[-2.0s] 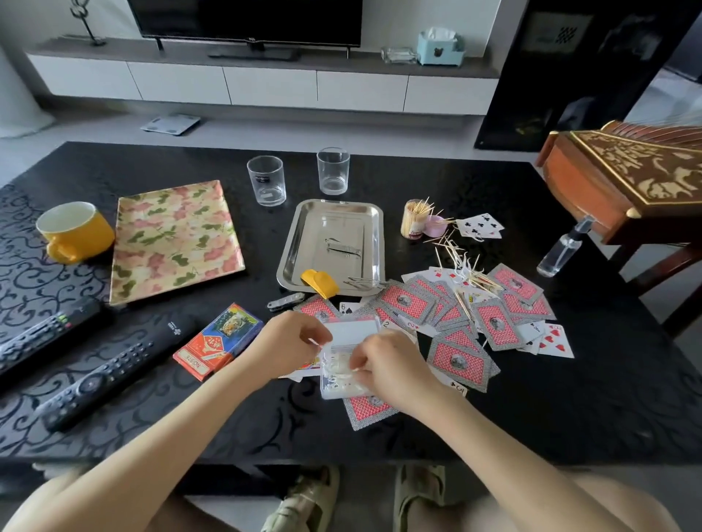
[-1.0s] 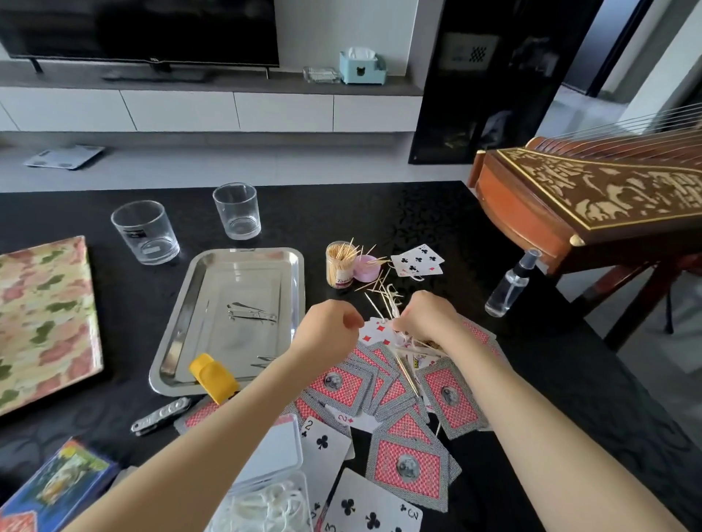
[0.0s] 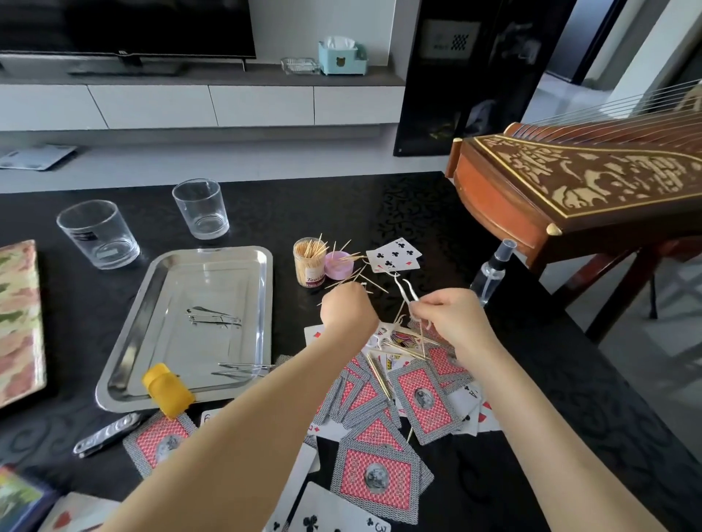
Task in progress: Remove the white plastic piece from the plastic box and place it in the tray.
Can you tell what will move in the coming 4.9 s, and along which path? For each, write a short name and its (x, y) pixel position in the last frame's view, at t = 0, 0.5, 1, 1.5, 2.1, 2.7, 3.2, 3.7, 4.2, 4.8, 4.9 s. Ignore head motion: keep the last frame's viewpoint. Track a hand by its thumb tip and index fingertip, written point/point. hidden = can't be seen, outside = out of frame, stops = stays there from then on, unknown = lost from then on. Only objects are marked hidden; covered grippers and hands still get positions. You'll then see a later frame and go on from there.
white floss pick: (407, 292) (407, 286) (267, 420) hidden hidden hidden hidden hidden hidden hidden hidden
white floss pick: hidden hidden hidden (332, 317) (332, 317) (342, 297) (358, 298) (329, 327) hidden hidden hidden
white floss pick: hidden hidden hidden hidden hidden (385, 357) (387, 344) (387, 338) (309, 447) hidden hidden
left hand: (359, 310)/(358, 307) (360, 304)/(350, 304) (205, 506)/(210, 516) (160, 506)/(176, 506) (213, 435)/(219, 433) (337, 310)/(334, 317) (339, 318)/(336, 306) (309, 336)/(314, 331) (195, 518)/(201, 521) (119, 524)/(159, 511) (111, 521)/(150, 511)
right hand: (411, 304)/(409, 313) (410, 298)/(407, 297) (281, 437)/(278, 432) (229, 514)/(213, 505) (324, 383)/(321, 376) (377, 347)/(379, 340) (383, 337)/(385, 334) (392, 338)/(392, 333) (313, 438)/(316, 434) (177, 521)/(190, 505) (179, 517)/(186, 509)

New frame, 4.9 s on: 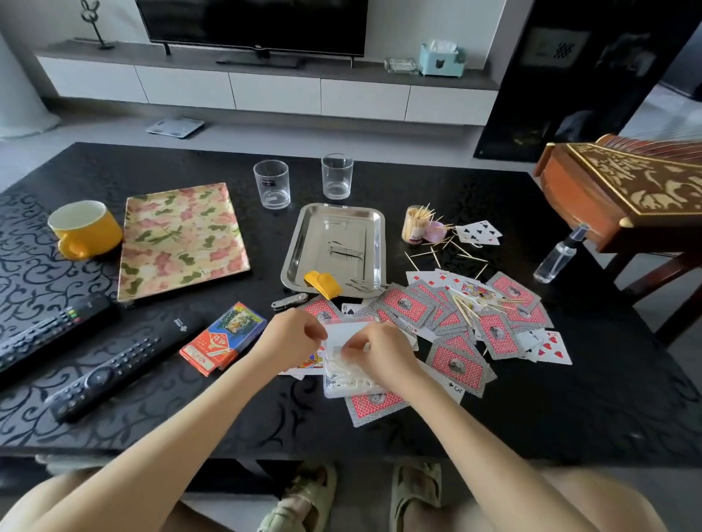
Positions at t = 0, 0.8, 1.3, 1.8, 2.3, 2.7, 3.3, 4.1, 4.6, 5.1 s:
clear plastic floss pick box: (347, 371) (347, 371) (347, 371) (347, 371) (347, 371) (347, 371) (347, 371) (358, 368) (358, 369) (366, 374)
white floss pick: hidden hidden (411, 323) (359, 319) hidden hidden hidden hidden hidden hidden
white floss pick: hidden (477, 237) (477, 237) (477, 237) (477, 244) (471, 245) (419, 319) hidden hidden hidden
left hand: (308, 336)/(325, 339) (354, 309)/(356, 300) (343, 312)/(350, 309) (342, 308)/(349, 311) (386, 248)/(392, 252) (385, 246)/(391, 249) (338, 287)/(343, 298) (332, 360)/(322, 355) (340, 334)/(341, 304) (371, 401)/(364, 337)
right hand: (341, 346)/(339, 347) (460, 282)/(466, 293) (407, 321)/(401, 316) (369, 321)/(366, 324) (478, 245)/(482, 249) (469, 251)/(476, 251) (425, 327)/(420, 325) (377, 326)/(387, 343) (384, 344)/(381, 335) (386, 367)/(384, 349)

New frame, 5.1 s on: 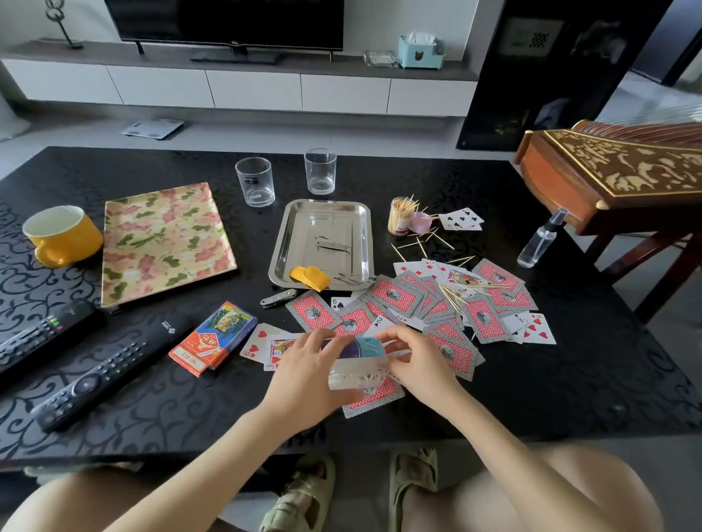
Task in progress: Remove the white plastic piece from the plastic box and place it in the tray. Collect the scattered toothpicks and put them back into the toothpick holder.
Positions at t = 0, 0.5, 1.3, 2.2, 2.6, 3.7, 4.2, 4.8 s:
clear plastic floss pick box: (358, 364) (355, 361) (352, 365) (335, 225) (318, 212) stops
clear toothpick holder: (400, 216) (400, 216) (400, 216) (400, 216) (400, 216) (398, 209) (397, 262) (394, 286)
left hand: (364, 390)/(354, 329) (364, 380)/(352, 336) (339, 393)/(338, 368) (269, 248)/(271, 256) (278, 237)/(277, 240) (357, 224)/(352, 207) (421, 275)/(411, 236) (412, 307)/(399, 267)
right hand: (377, 356)/(374, 339) (369, 371)/(372, 340) (360, 375)/(353, 337) (344, 237)/(345, 210) (328, 219)/(323, 202) (388, 207)/(405, 188) (403, 233)/(407, 202) (425, 248)/(416, 228)

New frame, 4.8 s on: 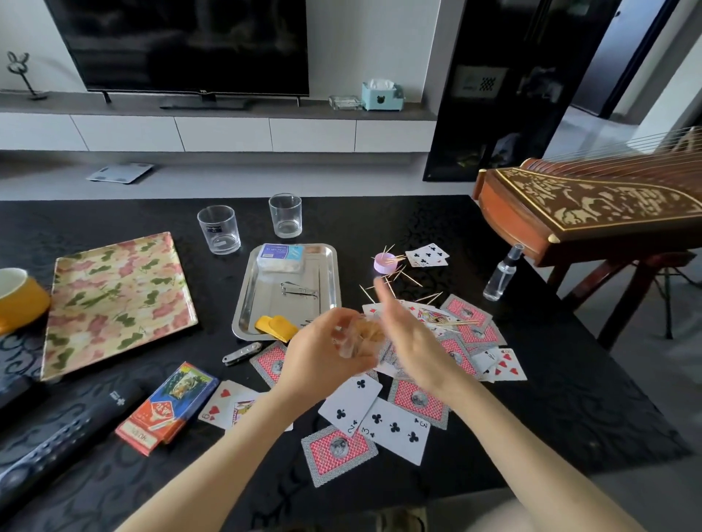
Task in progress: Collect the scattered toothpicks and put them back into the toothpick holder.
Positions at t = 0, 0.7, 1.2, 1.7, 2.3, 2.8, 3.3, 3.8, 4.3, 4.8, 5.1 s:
clear toothpick holder: (358, 337) (348, 330) (372, 337) (402, 340) (380, 330) (374, 343) (386, 354) (385, 341) (385, 330) (392, 332) (373, 318)
bunch of wooden toothpicks: hidden (428, 316) (428, 288) (418, 299) hidden hidden hidden hidden hidden hidden hidden
wooden toothpick: hidden hidden hidden hidden hidden hidden (408, 332) (389, 320) hidden hidden hidden
left hand: (377, 358)/(362, 317) (363, 347)/(347, 308) (386, 349)/(368, 312) (419, 353)/(399, 312) (395, 345)/(376, 307) (386, 357)/(370, 320) (402, 371)/(387, 322) (399, 354)/(393, 313) (401, 345)/(371, 286) (404, 346)/(393, 308) (388, 334)/(367, 287)
right hand: (383, 300)/(376, 276) (428, 320)/(442, 323) (429, 292)/(430, 303) (414, 300)/(410, 306) (429, 350)/(430, 337) (435, 377)/(436, 372) (412, 317)/(410, 319) (448, 322)/(455, 310) (450, 308)/(455, 316) (400, 315)/(398, 317) (406, 295)/(397, 289)

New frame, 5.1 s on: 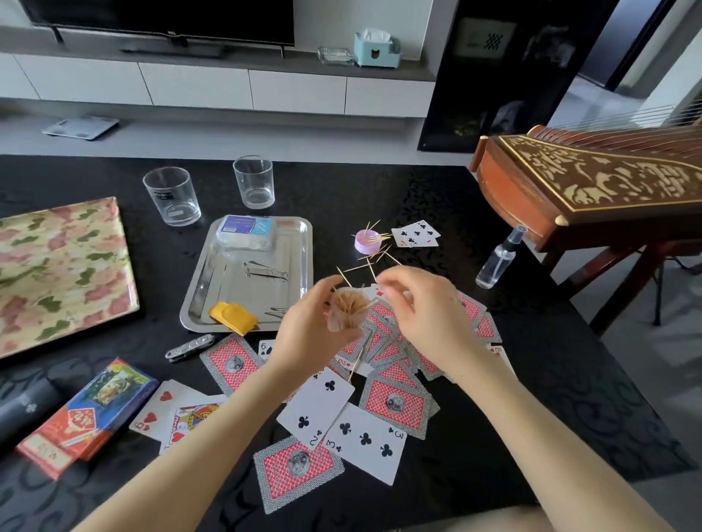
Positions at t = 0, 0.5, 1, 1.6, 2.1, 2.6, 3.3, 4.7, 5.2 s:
clear toothpick holder: (347, 310) (323, 300) (345, 313) (335, 276) (325, 266) (328, 270) (356, 291) (341, 300) (343, 300)
bunch of wooden toothpicks: (416, 284) (416, 284) (416, 284) (405, 277) (374, 256) (386, 253) (396, 237) hidden hidden
wooden toothpick: hidden hidden hidden hidden hidden (394, 287) hidden (383, 266) (347, 267)
wooden toothpick: hidden hidden (366, 268) (366, 268) (366, 268) (366, 268) (366, 268) (366, 268) (350, 270)
left hand: (363, 330)/(341, 273) (338, 319)/(300, 248) (360, 333)/(344, 268) (351, 289)/(326, 241) (338, 280)/(314, 235) (343, 282)/(319, 237) (376, 303)/(347, 256) (354, 314)/(325, 256) (362, 313)/(348, 279)
right hand: (385, 286)/(376, 278) (359, 340)/(362, 345) (353, 308)/(350, 305) (422, 268)/(417, 273) (384, 241)/(399, 253) (394, 258)/(402, 255) (393, 233)/(390, 247) (403, 266)/(405, 271) (353, 290)/(346, 289)

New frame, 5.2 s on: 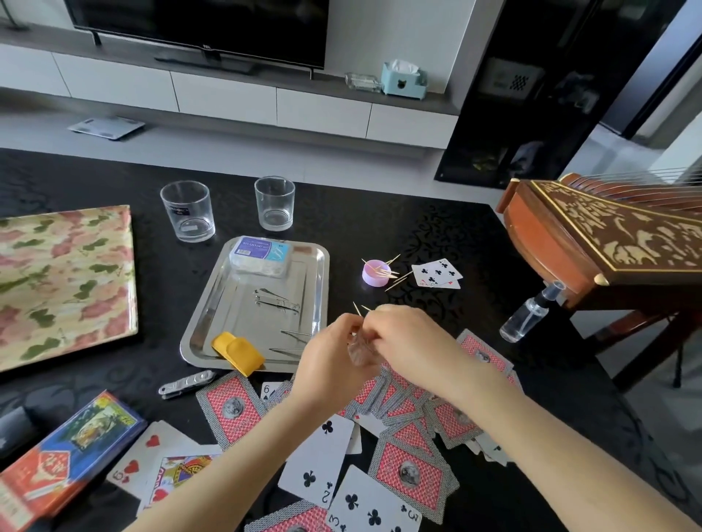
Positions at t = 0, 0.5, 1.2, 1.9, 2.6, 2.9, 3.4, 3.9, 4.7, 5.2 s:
clear toothpick holder: (361, 347) (320, 305) (348, 305) (349, 285) (362, 305) (375, 311) (357, 289) (341, 283) (353, 294) (354, 295)
wooden toothpick: (368, 311) (353, 309) (360, 279) hidden hidden hidden hidden hidden hidden hidden
bunch of wooden toothpicks: (387, 274) (387, 274) (387, 274) (387, 274) (387, 274) (387, 274) (387, 274) (370, 260) (377, 262) (366, 272)
left hand: (381, 363)/(368, 323) (337, 315)/(311, 283) (365, 320)/(343, 290) (362, 298)/(343, 269) (375, 320)/(361, 287) (389, 329)/(378, 291) (370, 303)/(354, 270) (353, 297)/(337, 266) (366, 307)/(353, 274) (367, 307)/(351, 274)
right hand: (374, 338)/(366, 335) (355, 306)/(372, 320) (363, 278)/(361, 288) (399, 278)/(391, 263) (415, 287)/(424, 292) (393, 292)/(388, 297) (398, 237)/(396, 228) (375, 245)/(380, 256) (383, 253)/(390, 267) (391, 238)/(375, 254)

